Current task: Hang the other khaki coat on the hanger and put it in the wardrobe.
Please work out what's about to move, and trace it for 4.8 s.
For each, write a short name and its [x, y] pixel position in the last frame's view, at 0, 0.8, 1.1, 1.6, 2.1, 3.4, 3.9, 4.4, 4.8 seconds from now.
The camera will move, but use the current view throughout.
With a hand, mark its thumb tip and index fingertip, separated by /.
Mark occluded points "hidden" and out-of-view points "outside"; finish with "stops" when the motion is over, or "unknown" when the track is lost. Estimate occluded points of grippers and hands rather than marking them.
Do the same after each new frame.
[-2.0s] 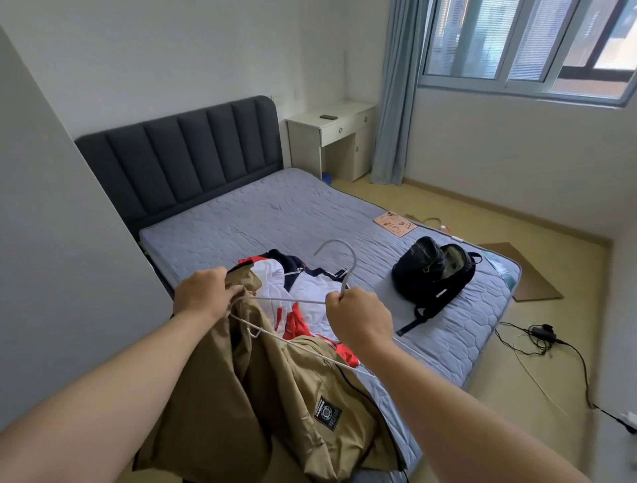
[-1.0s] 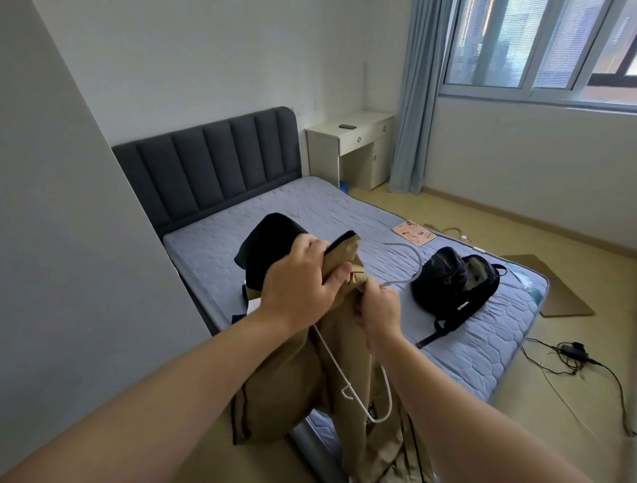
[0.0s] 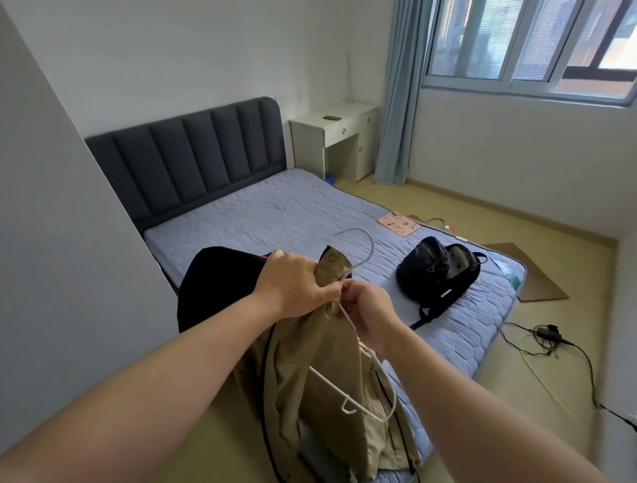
khaki coat with black sleeves: [314, 368] [312, 345] [313, 341] [294, 343] [285, 345] [258, 315] [229, 321] outside outside
white wire hanger: [336, 307] [304, 295] [316, 287] [292, 293] [255, 286] [199, 216] [171, 226] outside hidden
left hand: [345, 278]/[312, 292] [307, 274]/[312, 216] [315, 268]/[320, 238] [295, 256]/[281, 260] [259, 250]/[246, 258] [211, 205]/[199, 219] [191, 220]/[174, 236] outside unknown
right hand: [344, 306]/[331, 298] [347, 283]/[337, 273] [328, 255]/[316, 245] [330, 319]/[333, 280] [337, 277]/[331, 273] [267, 246]/[254, 240] [217, 254]/[226, 257] outside unknown

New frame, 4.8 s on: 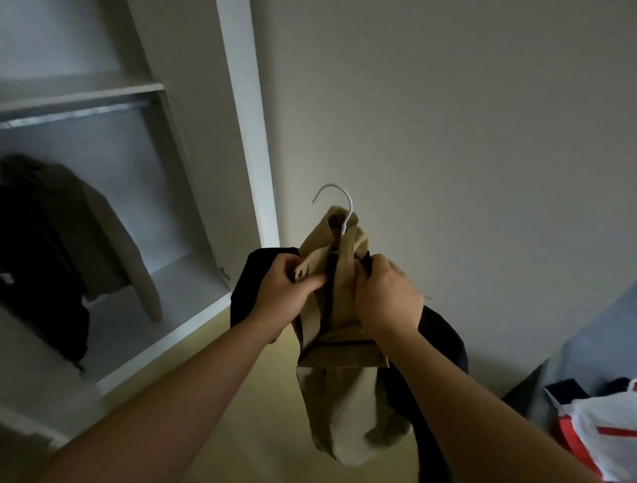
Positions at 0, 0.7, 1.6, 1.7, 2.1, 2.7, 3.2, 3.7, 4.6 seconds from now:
khaki coat with black sleeves: [340, 334] [214, 248] [149, 186] [144, 182] [140, 177] [133, 159] [139, 161] [137, 167] [130, 167]
white wire hanger: [342, 231] [226, 194] [169, 169] [168, 167] [149, 153] hidden hidden [128, 146] [135, 158]
left hand: [325, 274]/[309, 261] [201, 208]/[192, 196] [134, 167]/[139, 168] [134, 167]/[137, 163] [133, 165]/[128, 154] [127, 143]/[122, 135] [126, 147]/[121, 140] [121, 156]/[116, 153] [113, 158]/[108, 154]
right hand: [360, 259]/[367, 276] [219, 192]/[225, 203] [151, 152]/[156, 156] [146, 149]/[152, 155] [140, 146]/[146, 147] [131, 127]/[138, 126] [133, 126]/[135, 127] [133, 137]/[137, 134] [141, 183]/[143, 183]

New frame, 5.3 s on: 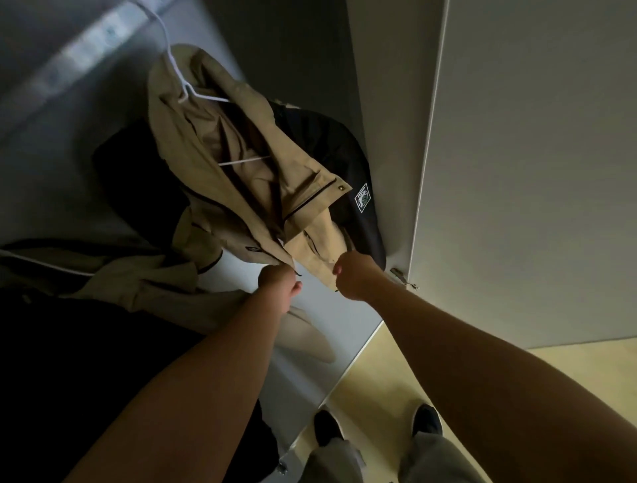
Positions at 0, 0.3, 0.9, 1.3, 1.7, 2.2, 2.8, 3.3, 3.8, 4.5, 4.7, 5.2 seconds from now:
khaki coat with black sleeves: [274, 189] [278, 193] [308, 227] [315, 233] [315, 242] [316, 245] [308, 248] [309, 242] [309, 248] [316, 256] stops
right hand: [343, 277]/[340, 272] [351, 292]/[347, 286] [345, 297]/[346, 282] [345, 297]/[347, 286] [348, 287]/[346, 285] [346, 288]/[346, 299] [335, 304]/[335, 305] [335, 305]/[335, 304] [337, 294]/[335, 294] [334, 289]/[331, 290] stops

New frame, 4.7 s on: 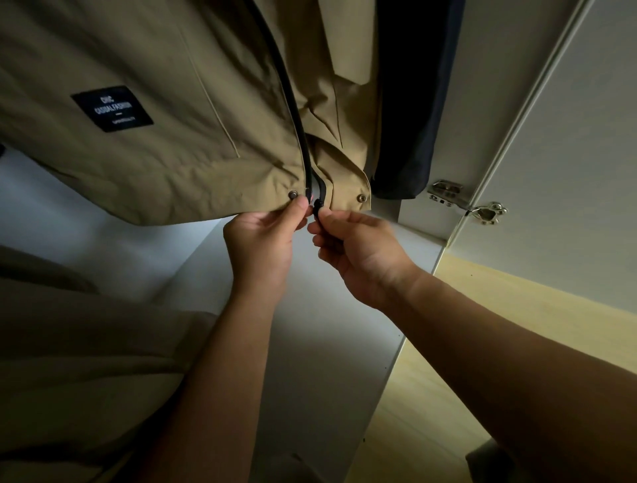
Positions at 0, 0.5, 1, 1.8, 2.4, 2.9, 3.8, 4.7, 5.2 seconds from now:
khaki coat with black sleeves: [264, 100] [264, 102] [266, 105] [266, 111] [266, 117] [266, 122] [263, 36] outside outside
left hand: [299, 202]/[303, 204] [302, 201]/[304, 211] [304, 200]/[306, 207] [295, 199]/[291, 217] [294, 205]/[290, 212] [290, 224]/[285, 226] [291, 220]/[288, 232] [253, 204]/[258, 263] [252, 173]/[246, 165]
right hand: [318, 212]/[311, 220] [312, 215]/[306, 223] [312, 212]/[307, 219] [308, 213]/[303, 217] [308, 211]/[300, 222] [308, 222]/[318, 237] [307, 215]/[310, 234] [273, 154]/[272, 189] [258, 146]/[256, 175]

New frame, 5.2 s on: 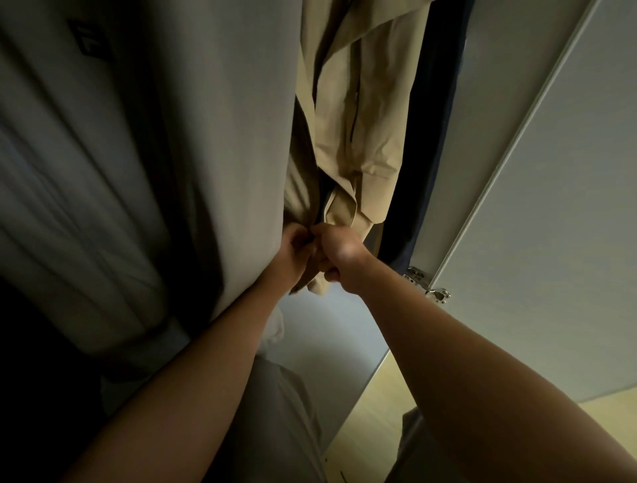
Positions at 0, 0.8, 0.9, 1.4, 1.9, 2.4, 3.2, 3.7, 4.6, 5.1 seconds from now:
khaki coat with black sleeves: [353, 134] [358, 112] [353, 107] [351, 93] [345, 90] [344, 98] [346, 81] [345, 83] [345, 92] [345, 99]
right hand: [317, 232]/[315, 247] [327, 201]/[333, 215] [330, 191]/[337, 203] [341, 176]/[344, 214] [323, 166]/[331, 168] [376, 195]/[372, 196] [400, 132]/[390, 142] [405, 138]/[397, 155] [326, 209]/[323, 225] [343, 202]/[328, 216]

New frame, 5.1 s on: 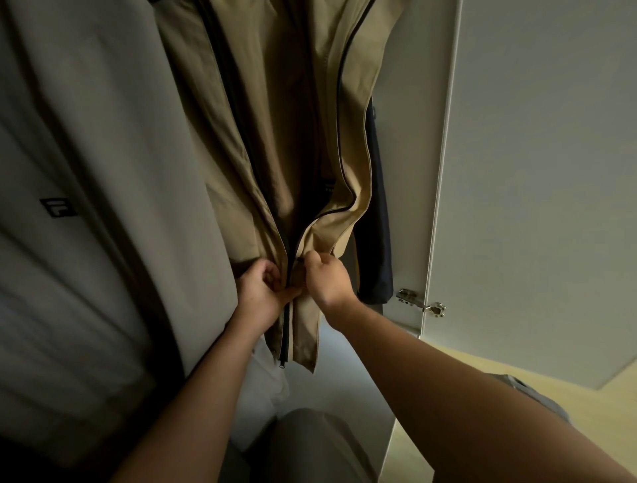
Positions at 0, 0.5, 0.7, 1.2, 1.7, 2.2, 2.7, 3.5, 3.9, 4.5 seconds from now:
khaki coat with black sleeves: [289, 169] [294, 168] [297, 167] [292, 153] [291, 148] [298, 136] [296, 131] [269, 51] [277, 146] [266, 115]
left hand: [303, 287]/[282, 278] [291, 271]/[273, 278] [290, 264]/[276, 271] [281, 253]/[270, 261] [288, 233]/[283, 235] [265, 237]/[270, 233] [277, 183]/[271, 194] [250, 121]/[233, 125] [236, 107]/[221, 114] [221, 91]/[213, 114]
right hand: [311, 254]/[300, 271] [308, 268]/[302, 271] [301, 256]/[300, 266] [303, 225]/[305, 226] [300, 212]/[306, 216] [293, 164]/[284, 184] [286, 158]/[278, 173] [248, 67]/[247, 86] [238, 27]/[233, 40] [236, 7]/[224, 10]

